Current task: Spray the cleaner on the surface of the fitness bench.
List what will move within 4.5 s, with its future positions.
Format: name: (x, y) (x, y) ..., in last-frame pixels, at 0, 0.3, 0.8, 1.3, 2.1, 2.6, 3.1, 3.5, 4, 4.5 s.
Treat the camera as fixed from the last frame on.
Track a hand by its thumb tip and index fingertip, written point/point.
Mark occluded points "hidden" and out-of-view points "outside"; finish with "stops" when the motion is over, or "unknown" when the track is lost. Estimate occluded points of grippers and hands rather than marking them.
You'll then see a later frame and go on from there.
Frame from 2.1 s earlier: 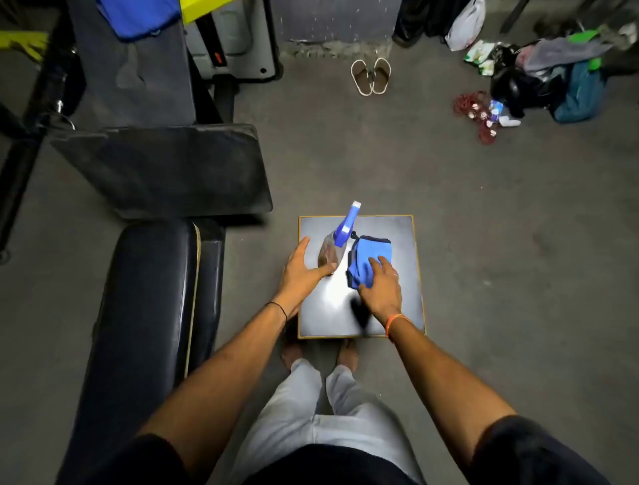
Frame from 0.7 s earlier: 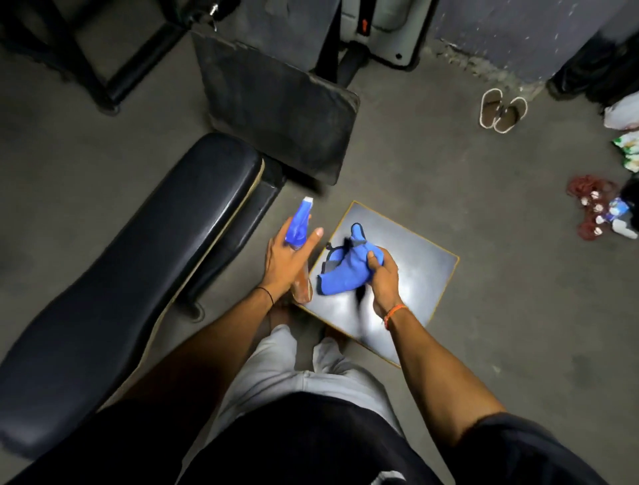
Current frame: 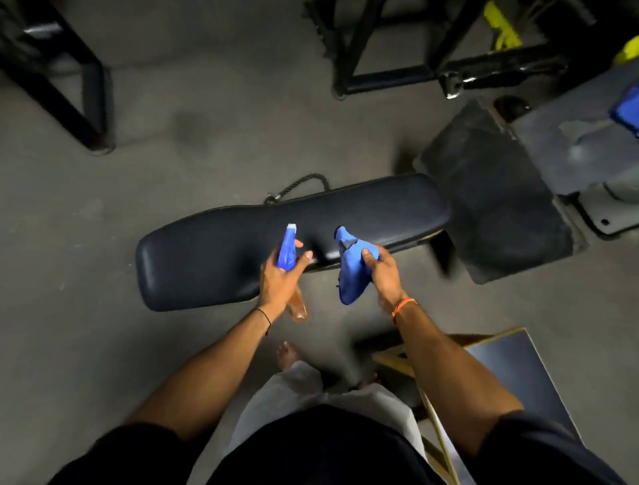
clear spray bottle with blue trigger: (292, 278) (227, 285) (224, 267) (261, 252) (263, 282) (262, 277) (256, 304) (261, 303) (249, 289) (229, 329)
blue and grey rag: (354, 265) (297, 231) (292, 210) (324, 211) (330, 212) (332, 217) stops
left hand: (310, 255)/(302, 248) (244, 252)/(237, 263) (237, 240)/(236, 242) (278, 230)/(273, 234) (280, 261)/(274, 264) (283, 253)/(277, 265) (273, 282)/(270, 295) (277, 279)/(273, 294) (256, 257)/(255, 275) (234, 297)/(235, 315)
right hand: (367, 256)/(360, 251) (305, 222)/(300, 220) (302, 231)/(296, 233) (337, 233)/(330, 226) (309, 227)/(301, 216) (314, 223)/(314, 206) stops

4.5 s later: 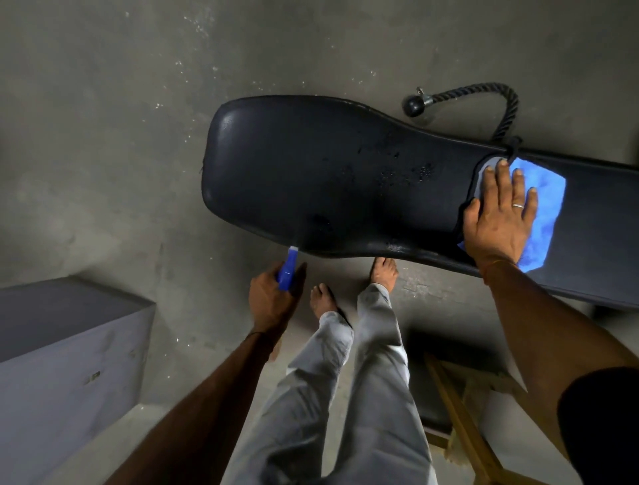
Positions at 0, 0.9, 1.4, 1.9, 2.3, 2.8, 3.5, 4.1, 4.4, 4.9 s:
clear spray bottle with blue trigger: (279, 305) (272, 273) (257, 265) (259, 257) (249, 256) (247, 300) (272, 235) (248, 251) (270, 279) (320, 262)
left hand: (303, 265)/(296, 284) (286, 229)/(283, 232) (271, 221)/(270, 227) (284, 221)/(282, 228) (262, 215)/(259, 223) (251, 250)/(251, 260) (293, 187)/(289, 198) (245, 202)/(240, 202) (289, 241)/(284, 248) (344, 216)/(340, 217)
right hand: (479, 202)/(497, 172) (479, 202)/(495, 172) (390, 167)/(399, 138) (367, 169)/(377, 139) (367, 168)/(377, 140) (367, 168)/(376, 139) (367, 169)/(377, 139) (367, 169)/(377, 139) (367, 169)/(376, 140) (397, 205)/(388, 183)

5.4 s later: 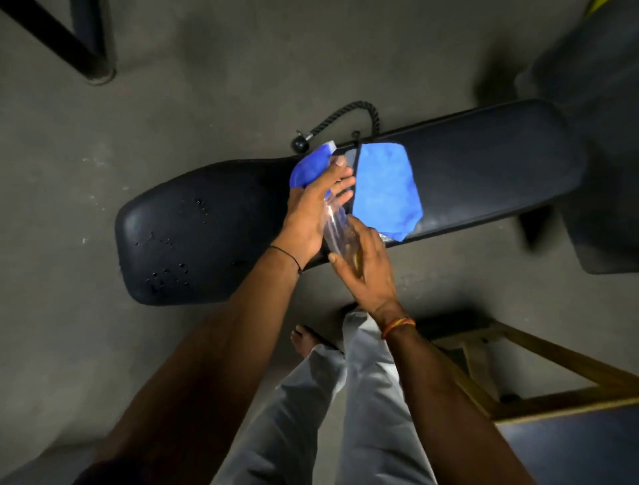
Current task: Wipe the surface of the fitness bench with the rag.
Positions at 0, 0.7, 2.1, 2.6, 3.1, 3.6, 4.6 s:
clear spray bottle with blue trigger: (336, 218) (446, 167) (452, 170) stops
blue and grey rag: (382, 190) (380, 190) (326, 215) (299, 191) (289, 184) (271, 193) (321, 195)
left hand: (344, 168)/(346, 165) (371, 212)/(369, 186) (235, 223)/(216, 199) stops
right hand: (332, 252)/(349, 222) (431, 170)/(469, 155) (303, 223)/(306, 192) (280, 191)/(283, 163) (269, 185)/(275, 158) (254, 203)/(252, 175) (306, 203)/(314, 177)

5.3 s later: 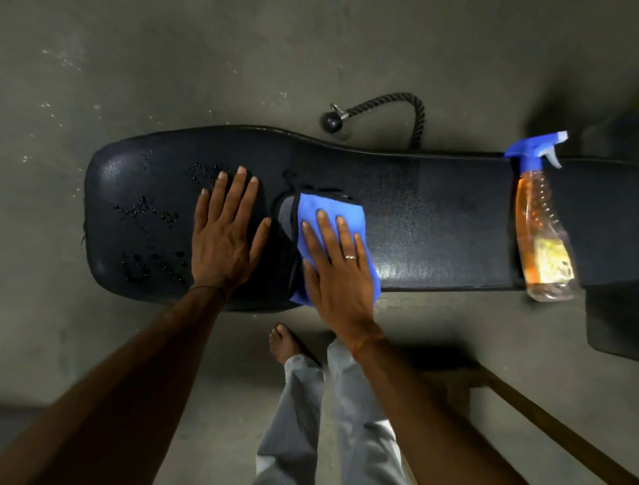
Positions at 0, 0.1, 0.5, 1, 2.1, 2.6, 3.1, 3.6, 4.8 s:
blue and grey rag: (329, 248) (334, 207) (309, 245) (267, 231) (230, 242) (220, 227) (209, 205) (182, 188) (153, 227)
left hand: (262, 220)/(248, 180) (263, 219)/(248, 181) (230, 218)/(211, 181) (197, 223)/(173, 186) (153, 217)/(128, 182) (153, 218)/(128, 183) (152, 218)/(128, 183) (157, 225)/(130, 186) (175, 219)/(135, 191)
right hand: (313, 264)/(313, 224) (315, 214)/(321, 177) (288, 260)/(294, 220) (245, 243)/(247, 202) (208, 261)/(199, 220) (201, 246)/(191, 205) (191, 223)/(185, 179) (169, 214)/(154, 170) (227, 172)/(217, 146)

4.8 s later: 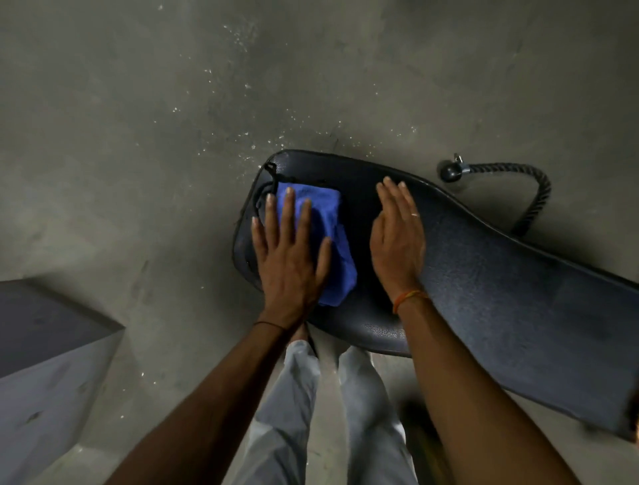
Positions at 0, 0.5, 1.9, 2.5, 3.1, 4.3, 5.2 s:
blue and grey rag: (306, 240) (307, 192) (283, 192) (269, 247) (266, 244) (330, 257) (356, 229)
left hand: (327, 240)/(303, 203) (334, 188)/(324, 153) (300, 186)/(290, 155) (283, 255)/(266, 226) (282, 252)/(266, 220) (357, 275)/(357, 236) (288, 232)/(287, 198)
right hand: (385, 215)/(383, 187) (379, 215)/(387, 182) (377, 213)/(387, 181) (377, 214)/(388, 181) (378, 215)/(388, 182) (403, 216)/(405, 186) (339, 229)/(358, 197)

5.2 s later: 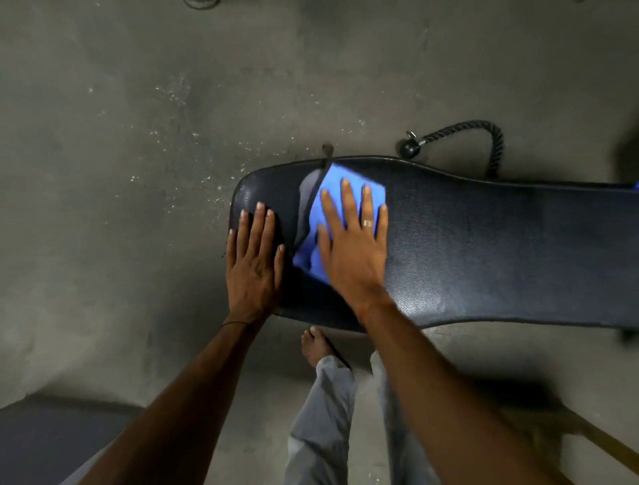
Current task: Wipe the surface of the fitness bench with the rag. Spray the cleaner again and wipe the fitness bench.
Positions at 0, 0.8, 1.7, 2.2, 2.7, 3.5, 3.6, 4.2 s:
clear spray bottle with blue trigger: (636, 186) (636, 186) (636, 186) (636, 186) (636, 186) (636, 186) outside outside
blue and grey rag: (340, 222) (404, 228) (465, 217) (512, 207) (524, 216) (503, 275) (492, 274) (484, 274)
left hand: (278, 247)/(266, 215) (356, 213)/(343, 178) (414, 218)/(410, 182) (432, 236)/(429, 197) (434, 236)/(431, 197) (530, 229)/(508, 196) (541, 254)/(522, 214) (536, 258)/(514, 219)
right hand: (325, 227)/(332, 192) (396, 243)/(406, 204) (459, 225)/(471, 190) (512, 204)/(519, 177) (517, 218)/(530, 186) outside outside outside

